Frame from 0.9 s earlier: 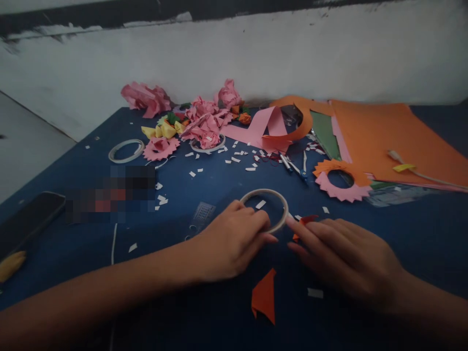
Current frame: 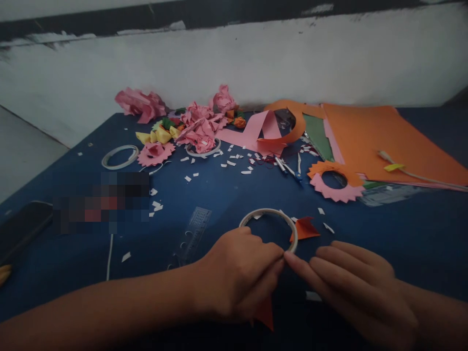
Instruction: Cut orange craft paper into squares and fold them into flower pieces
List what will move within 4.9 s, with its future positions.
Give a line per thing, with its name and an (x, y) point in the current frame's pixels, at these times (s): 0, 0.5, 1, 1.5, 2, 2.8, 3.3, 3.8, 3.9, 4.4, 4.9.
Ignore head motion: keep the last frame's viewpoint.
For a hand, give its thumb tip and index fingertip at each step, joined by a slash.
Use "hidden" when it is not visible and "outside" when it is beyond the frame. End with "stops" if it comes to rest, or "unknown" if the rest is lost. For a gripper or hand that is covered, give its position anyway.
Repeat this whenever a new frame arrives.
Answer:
thin roll of tape: (268, 234) (273, 245) (273, 246) (241, 205) (252, 206) stops
folded orange paper piece: (265, 314) (265, 314) (265, 314) (265, 314) (275, 251) (271, 232) (273, 256) (268, 244) (268, 242) (266, 246) (264, 251)
left hand: (278, 264)/(277, 272) (289, 275)/(285, 290) (295, 281)/(288, 294) (265, 218)/(247, 235) (283, 256)/(269, 238) (273, 226)/(275, 243) (282, 259)/(281, 278) (276, 251)/(266, 238) (272, 251)/(270, 255) (269, 246)/(276, 268) (262, 231)/(270, 256)
right hand: (316, 279)/(287, 260) (350, 305)/(302, 273) (342, 288)/(313, 277) outside/(267, 302) (302, 264)/(311, 218) (300, 258)/(289, 223) (293, 260)/(288, 206) (309, 285)/(283, 228) (318, 302)/(287, 236) (324, 301)/(281, 243) (324, 310)/(280, 250)

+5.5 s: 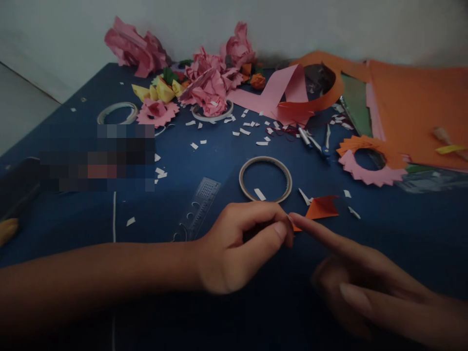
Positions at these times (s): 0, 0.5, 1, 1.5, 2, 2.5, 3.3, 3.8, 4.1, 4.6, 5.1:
folded orange paper piece: (294, 227) (294, 227) (294, 227) (288, 221) (279, 240) (280, 242) (283, 249) (291, 242) (283, 233) (282, 215) (281, 216)
left hand: (287, 224)/(291, 250) (287, 221)/(282, 252) (264, 191)/(247, 216) (284, 236)/(273, 243) (272, 238)/(258, 248) (269, 243)/(259, 249) (297, 223)/(278, 252) (308, 216)/(283, 252) (309, 211)/(289, 239) (305, 208)/(297, 232) (290, 209)/(293, 238)

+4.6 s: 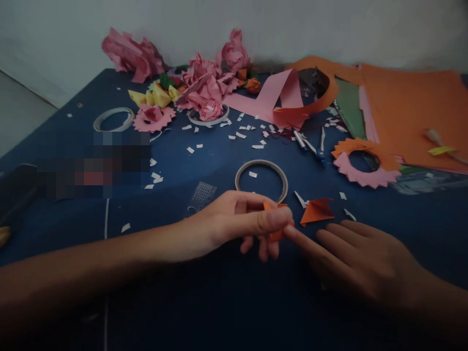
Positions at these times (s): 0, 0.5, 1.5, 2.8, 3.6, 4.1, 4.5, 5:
folded orange paper piece: (276, 220) (276, 221) (276, 220) (274, 211) (275, 216) stops
left hand: (299, 213)/(292, 237) (286, 214)/(288, 243) (287, 213)/(288, 242) (280, 200)/(280, 228) (281, 207)/(273, 235) stops
right hand: (311, 257)/(287, 229) (310, 250)/(282, 226) (309, 251)/(284, 227) (311, 242)/(290, 223) (308, 237)/(302, 230) (305, 250)/(304, 248) (310, 254)/(303, 251) (318, 264)/(304, 263)

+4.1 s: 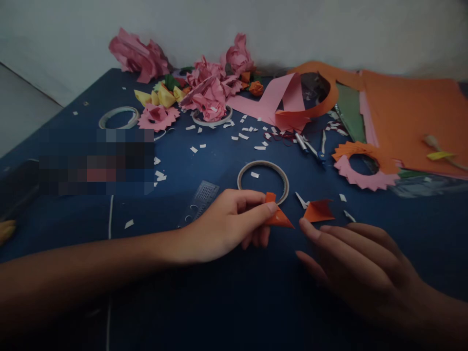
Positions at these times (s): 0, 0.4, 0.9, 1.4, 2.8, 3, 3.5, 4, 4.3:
folded orange paper piece: (318, 211) (318, 211) (318, 211) (318, 211) (318, 211) (318, 211) (318, 211) (312, 218) (311, 227)
left hand: (283, 205)/(277, 231) (283, 205)/(278, 231) (283, 205)/(276, 232) (283, 204)/(276, 232) (282, 204)/(278, 233) (282, 202)/(276, 231) (283, 205)/(280, 232) (281, 203)/(279, 203) (293, 221)/(283, 213)
right hand: (305, 249)/(304, 246) (310, 252)/(304, 249) (318, 262)/(305, 261) (316, 256)/(305, 262) (330, 265)/(305, 265) (328, 263)/(305, 266) (320, 271)/(300, 268) (320, 213)/(317, 210) (325, 222)/(329, 232)

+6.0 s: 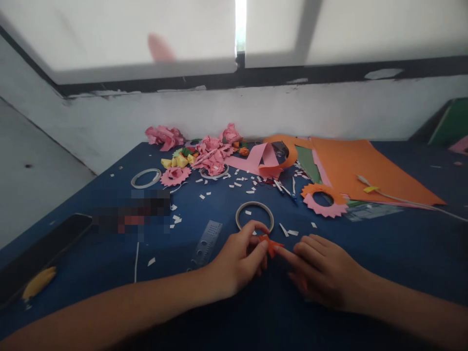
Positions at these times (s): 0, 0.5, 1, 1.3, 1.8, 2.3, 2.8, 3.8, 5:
folded orange paper piece: (266, 245) (262, 245) (264, 243) (267, 248) (269, 242) (269, 239) (272, 239) (273, 241) (278, 250)
folded orange paper piece: (277, 249) (277, 248) (280, 246) (280, 247) (286, 233) (296, 238) (308, 244) (299, 240) (301, 246)
left hand: (273, 242)/(270, 237) (274, 246)/(266, 244) (273, 248)/(269, 261) (273, 247)/(270, 263) (268, 233)/(264, 255) (269, 237)/(268, 248) (271, 242)/(271, 252) (275, 248)/(276, 258) (275, 254)/(278, 260)
right hand: (291, 267)/(277, 252) (300, 265)/(274, 252) (299, 261)/(274, 249) (300, 260)/(277, 252) (303, 253)/(285, 242) unknown

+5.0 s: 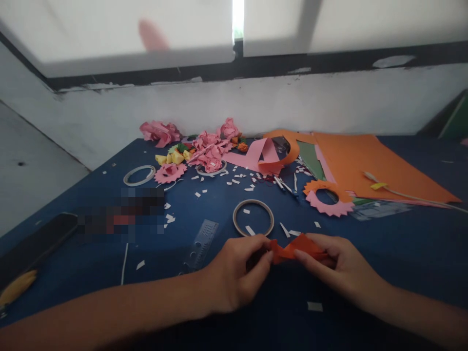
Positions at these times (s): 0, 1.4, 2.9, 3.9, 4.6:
folded orange paper piece: (278, 253) (281, 257) (276, 257) (275, 257) (284, 272)
folded orange paper piece: (304, 250) (302, 250) (299, 251) (299, 260) (298, 263)
left hand: (275, 258)/(278, 265) (278, 249)/(288, 270) (272, 251)/(285, 254) (282, 260)/(288, 253) (287, 284)/(299, 262)
right hand: (293, 251)/(289, 261) (296, 254)/(289, 262) (290, 253)/(292, 268) (286, 264)/(291, 284) (291, 273)/(293, 271)

